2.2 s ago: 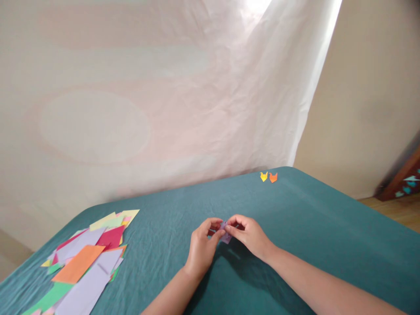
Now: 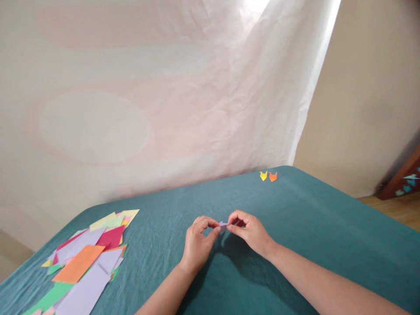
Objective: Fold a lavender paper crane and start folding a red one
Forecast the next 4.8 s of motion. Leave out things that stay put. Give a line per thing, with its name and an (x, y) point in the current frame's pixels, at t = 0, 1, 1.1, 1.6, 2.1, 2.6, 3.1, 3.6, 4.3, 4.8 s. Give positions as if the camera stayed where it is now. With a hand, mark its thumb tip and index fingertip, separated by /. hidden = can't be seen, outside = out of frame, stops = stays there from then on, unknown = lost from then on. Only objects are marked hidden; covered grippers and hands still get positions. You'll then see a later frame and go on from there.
folded lavender origami paper: (223, 226) (223, 228) (220, 228) (219, 224) (222, 226) (219, 228) (221, 232) (221, 233) (224, 233) (225, 235)
left hand: (219, 227)/(220, 230) (219, 230)/(223, 233) (214, 224)/(217, 228) (214, 221)/(214, 223) (219, 230)/(215, 218) (221, 232)/(222, 232) (221, 231)/(223, 232) (220, 228)/(223, 234) (222, 234)/(226, 239) (226, 235)/(228, 244)
right hand: (228, 227)/(229, 227) (228, 223)/(226, 226) (233, 216)/(228, 218) (227, 226)/(226, 217) (228, 226)/(225, 225) (223, 228)/(224, 234) stops

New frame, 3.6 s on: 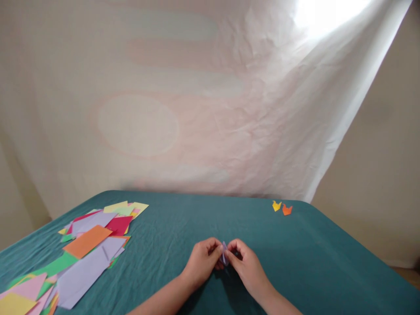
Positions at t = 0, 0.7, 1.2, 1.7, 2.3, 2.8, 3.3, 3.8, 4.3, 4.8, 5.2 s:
folded lavender origami paper: (224, 254) (228, 255) (228, 257) (232, 257) (227, 243) (226, 243) (226, 243) (225, 243) (227, 246) (228, 249) (228, 253)
left hand: (225, 248)/(226, 255) (225, 255)/(228, 262) (229, 258)/(229, 268) (232, 261)/(230, 268) (225, 251)/(223, 244) (225, 247)/(224, 254) (224, 244)/(223, 251) (225, 244)/(222, 253) (226, 247)/(225, 256) (227, 249)/(227, 256) (226, 250)/(226, 262)
right hand: (226, 250)/(228, 256) (227, 248)/(227, 253) (228, 249)/(228, 255) (233, 244)/(231, 253) (231, 245)/(231, 253) (230, 246)/(229, 254) stops

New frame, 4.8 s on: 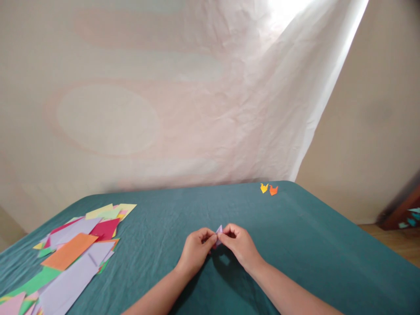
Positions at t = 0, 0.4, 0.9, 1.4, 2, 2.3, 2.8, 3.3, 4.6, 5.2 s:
left hand: (217, 236)/(218, 242) (216, 237)/(218, 248) (216, 239)/(218, 248) (215, 233)/(215, 242) (220, 240)/(220, 249) (223, 243)/(221, 252) (221, 239)/(219, 246) (216, 235)/(214, 235) (218, 238)/(220, 241) (216, 238)/(216, 247)

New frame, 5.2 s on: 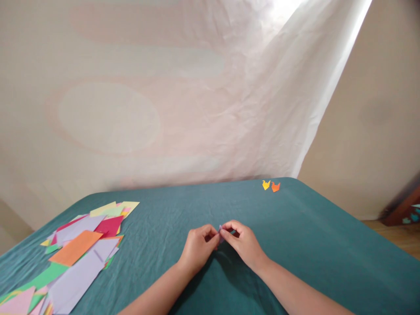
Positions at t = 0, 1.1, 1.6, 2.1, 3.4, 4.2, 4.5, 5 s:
left hand: (219, 234)/(219, 243) (225, 237)/(222, 243) (220, 230)/(218, 225) (219, 231)/(217, 227) (221, 233)/(220, 240) (219, 232)/(215, 223) (219, 233)/(216, 224) (219, 229)/(219, 230)
right hand: (222, 231)/(220, 234) (228, 223)/(225, 231) (225, 229)/(220, 227) (224, 230)/(223, 234) stops

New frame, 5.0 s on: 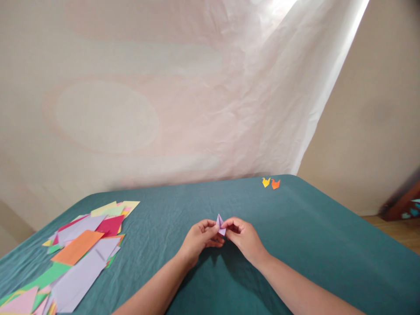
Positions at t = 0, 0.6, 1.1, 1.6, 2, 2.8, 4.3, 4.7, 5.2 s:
left hand: (220, 227)/(220, 227) (220, 228)/(221, 232) (219, 227)/(220, 235) (220, 231)/(221, 236) (219, 231)/(219, 234) (219, 227)/(222, 225) (219, 229)/(221, 232) (219, 229)/(216, 221) (218, 231)/(219, 227)

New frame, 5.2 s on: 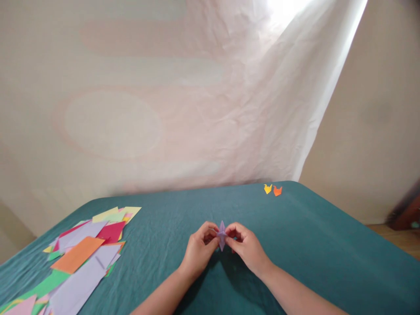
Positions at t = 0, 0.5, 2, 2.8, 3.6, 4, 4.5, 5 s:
folded lavender origami paper: (222, 235) (222, 236) (222, 238) (223, 233) (230, 234) (231, 236) (227, 232) (224, 235)
left hand: (220, 239)/(221, 234) (218, 239)/(221, 238) (221, 234)/(221, 241) (223, 236)/(221, 242) (226, 243)/(226, 256) (230, 244)/(232, 254) (227, 242)/(228, 247) (219, 237)/(220, 237)

